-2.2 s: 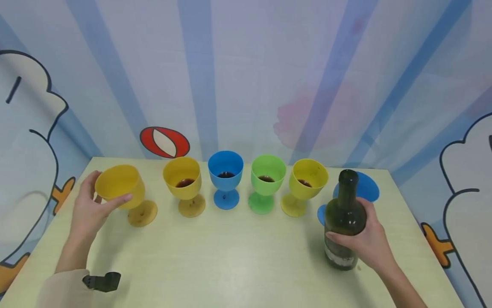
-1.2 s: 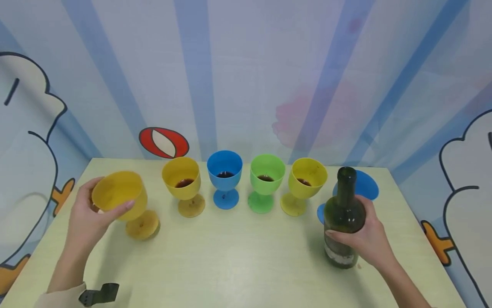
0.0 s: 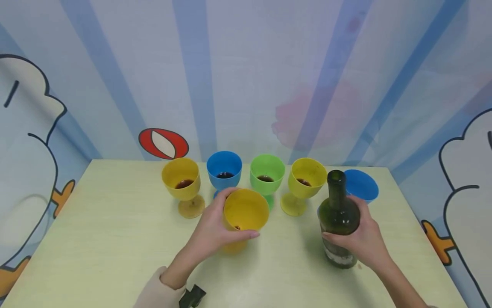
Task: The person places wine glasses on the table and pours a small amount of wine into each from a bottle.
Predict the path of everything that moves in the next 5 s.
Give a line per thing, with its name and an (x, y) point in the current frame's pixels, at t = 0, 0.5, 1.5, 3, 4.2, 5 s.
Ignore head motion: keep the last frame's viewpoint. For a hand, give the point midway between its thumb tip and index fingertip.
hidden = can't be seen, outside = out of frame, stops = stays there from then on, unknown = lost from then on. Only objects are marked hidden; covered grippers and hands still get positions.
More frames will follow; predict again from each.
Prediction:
yellow plastic goblet: (244, 219) (249, 219) (256, 213) (260, 216) stops
dark green wine bottle: (338, 222) (340, 223) (353, 220) (380, 209) (381, 205) (381, 205)
left hand: (246, 204) (252, 205) (258, 200) (262, 204) stops
right hand: (327, 210) (328, 210) (326, 210) (333, 204) (333, 201) (334, 199)

